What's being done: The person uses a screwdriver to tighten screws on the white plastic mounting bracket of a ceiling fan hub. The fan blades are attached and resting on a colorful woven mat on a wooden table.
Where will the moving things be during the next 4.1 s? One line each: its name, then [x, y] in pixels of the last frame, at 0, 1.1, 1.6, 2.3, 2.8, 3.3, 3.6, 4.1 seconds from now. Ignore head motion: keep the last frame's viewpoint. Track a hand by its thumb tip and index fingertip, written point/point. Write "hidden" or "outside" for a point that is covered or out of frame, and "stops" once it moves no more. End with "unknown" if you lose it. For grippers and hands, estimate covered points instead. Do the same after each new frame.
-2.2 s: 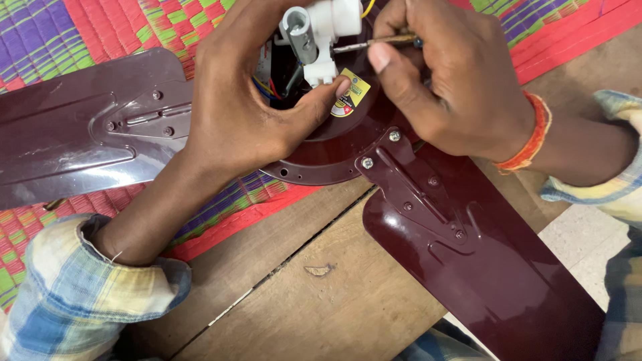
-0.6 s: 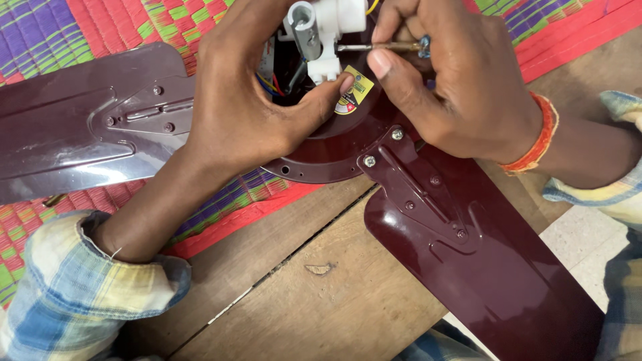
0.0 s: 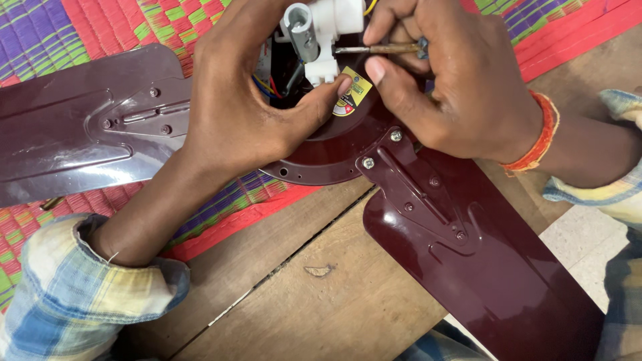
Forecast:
small screwdriver with blue end: [381, 48] [385, 40] [386, 29] [385, 17] [377, 53] [369, 41] [394, 37] [395, 61]
white plastic bracket with capacitor: [327, 30] [326, 26] [335, 27] [331, 17] [330, 23] [324, 25] [325, 24] [331, 24]
left hand: [330, 85]/[308, 5] [327, 85]/outside [338, 88]/[319, 24] [341, 81]/[306, 35] [327, 78]/[308, 41] [324, 75]/outside [326, 74]/outside [343, 81]/outside
right hand: [379, 66]/[393, 38] [389, 52]/[395, 32] [383, 24]/[388, 39] [384, 1]/[385, 31] [381, 52]/[384, 49] [400, 39]/[387, 39] [410, 39]/[399, 35] [378, 46]/[370, 38]

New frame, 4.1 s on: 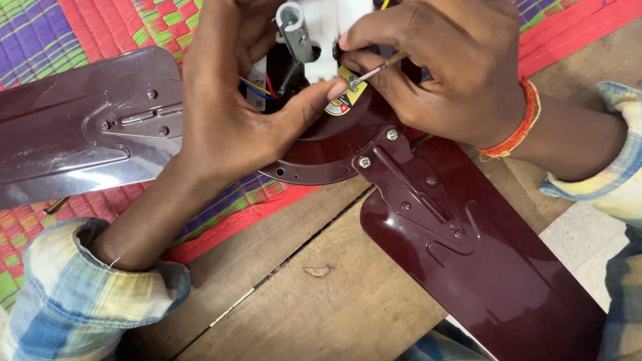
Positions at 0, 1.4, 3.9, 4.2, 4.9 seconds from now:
small screwdriver with blue end: [387, 64] [384, 93] hidden [485, 35] [406, 106]
white plastic bracket with capacitor: [324, 30] [344, 36] [402, 47] [397, 46] [373, 48]
left hand: [338, 85]/outside [334, 95]/[305, 5] [296, 47]/[296, 42] [302, 53]/[290, 50] [293, 49]/[295, 47]
right hand: [371, 50]/[362, 43] [370, 55]/[350, 43] [430, 45]/[419, 36] [430, 25]/[419, 35] [407, 71]/[390, 47]

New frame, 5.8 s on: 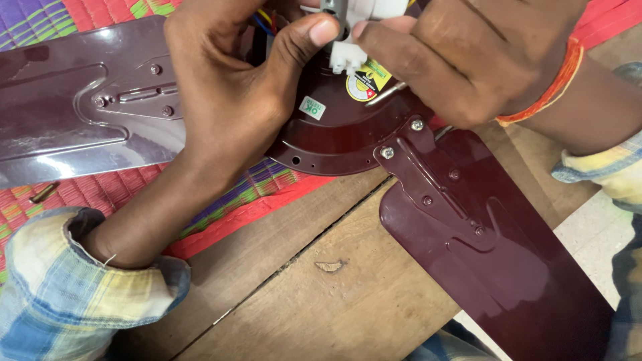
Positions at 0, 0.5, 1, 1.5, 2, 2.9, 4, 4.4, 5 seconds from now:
small screwdriver with blue end: [399, 88] [393, 96] [390, 96] [390, 84] [440, 28] [420, 58] [426, 1] outside outside
white plastic bracket with capacitor: [361, 18] [361, 21] [359, 20] [358, 19] [368, 13] outside [356, 0] outside outside
left hand: [325, 26]/[318, 22] [329, 31]/[318, 13] [330, 36]/[316, 39] [336, 27]/[314, 29] [348, 63]/[319, 9] [351, 68]/outside [347, 78]/outside [346, 71]/outside [324, 29]/outside
right hand: [390, 17]/[361, 10] [391, 8]/[375, 10] [370, 27]/[357, 16] [370, 29]/[359, 5] [398, 43]/[393, 34] [375, 28]/[372, 16] [376, 47]/outside [385, 35]/outside [392, 29]/outside

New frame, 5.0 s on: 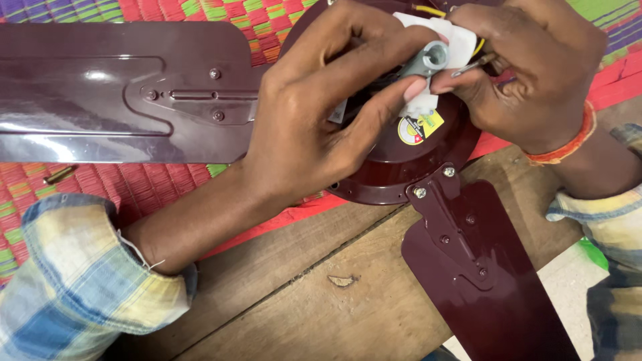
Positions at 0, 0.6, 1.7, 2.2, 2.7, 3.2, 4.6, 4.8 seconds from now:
small screwdriver with blue end: [483, 61] [477, 57] [470, 44] [467, 45] [473, 48] [478, 79] [484, 56] [480, 69]
white plastic bracket with capacitor: [433, 54] [432, 52] [428, 45] [427, 43] [431, 47] [432, 59] stops
left hand: [412, 90]/[415, 44] [412, 77]/[436, 35] [405, 83]/[437, 33] [405, 80]/[437, 30] [414, 75]/[440, 32] [373, 84]/[437, 53] [394, 103]/[425, 33] [408, 109]/[420, 42]
right hand: [440, 88]/[467, 31] [423, 73]/[458, 13] [421, 71]/[441, 14] [422, 67]/[444, 14] [429, 72]/[447, 15] [432, 85]/[447, 33] [431, 105]/[458, 35] [438, 90]/[454, 38]

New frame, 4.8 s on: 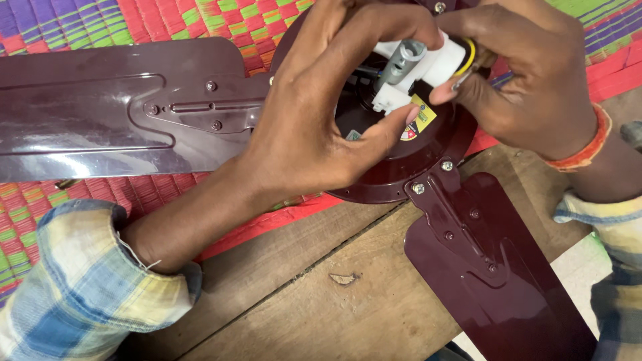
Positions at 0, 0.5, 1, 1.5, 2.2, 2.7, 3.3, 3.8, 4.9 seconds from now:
small screwdriver with blue end: [475, 67] [518, 29] [468, 70] [469, 86] [467, 89] [461, 83] [469, 83] [476, 92] [464, 84]
white plastic bracket with capacitor: [421, 64] [421, 50] [427, 49] [441, 53] [441, 52] [437, 49] stops
left hand: [401, 113]/[407, 47] [425, 120]/[408, 52] [432, 118]/[410, 58] [440, 107]/[423, 58] [434, 105]/[423, 58] [425, 104]/[425, 57] [426, 104]/[425, 58] [425, 103]/[423, 57] [430, 108]/[422, 50]
right hand: [433, 91]/[448, 36] [519, 40]/[506, 39] [492, 79]/[504, 64] [478, 97]/[492, 83] [468, 95]/[487, 85] [479, 80]/[483, 79] [510, 81]/[488, 79] [468, 120]/[492, 81] [499, 94]/[502, 76]

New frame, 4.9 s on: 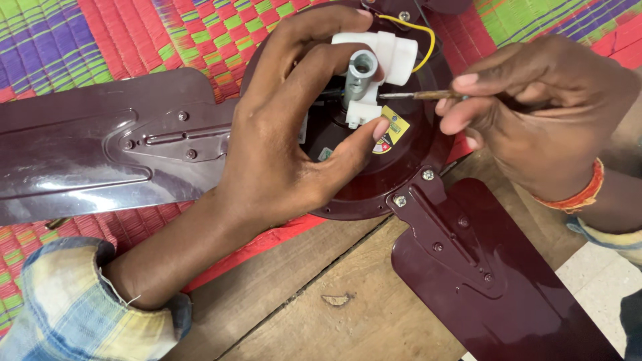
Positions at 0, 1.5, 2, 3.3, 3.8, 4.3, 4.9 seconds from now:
small screwdriver with blue end: [429, 95] [441, 85] [432, 105] [460, 113] [454, 131] [453, 122] [454, 115]
left hand: [382, 124]/[359, 72] [385, 118]/[368, 65] [375, 121]/[362, 38] [373, 119]/[401, 93] [399, 138]/[404, 110] [381, 121]/[398, 108] [383, 132]/[415, 97]
right hand: [466, 102]/[465, 84] [474, 80]/[475, 73] [460, 117]/[461, 112] [464, 114]/[479, 101] [438, 152]/[474, 126] [460, 75]/[440, 69] [453, 152]/[495, 112]

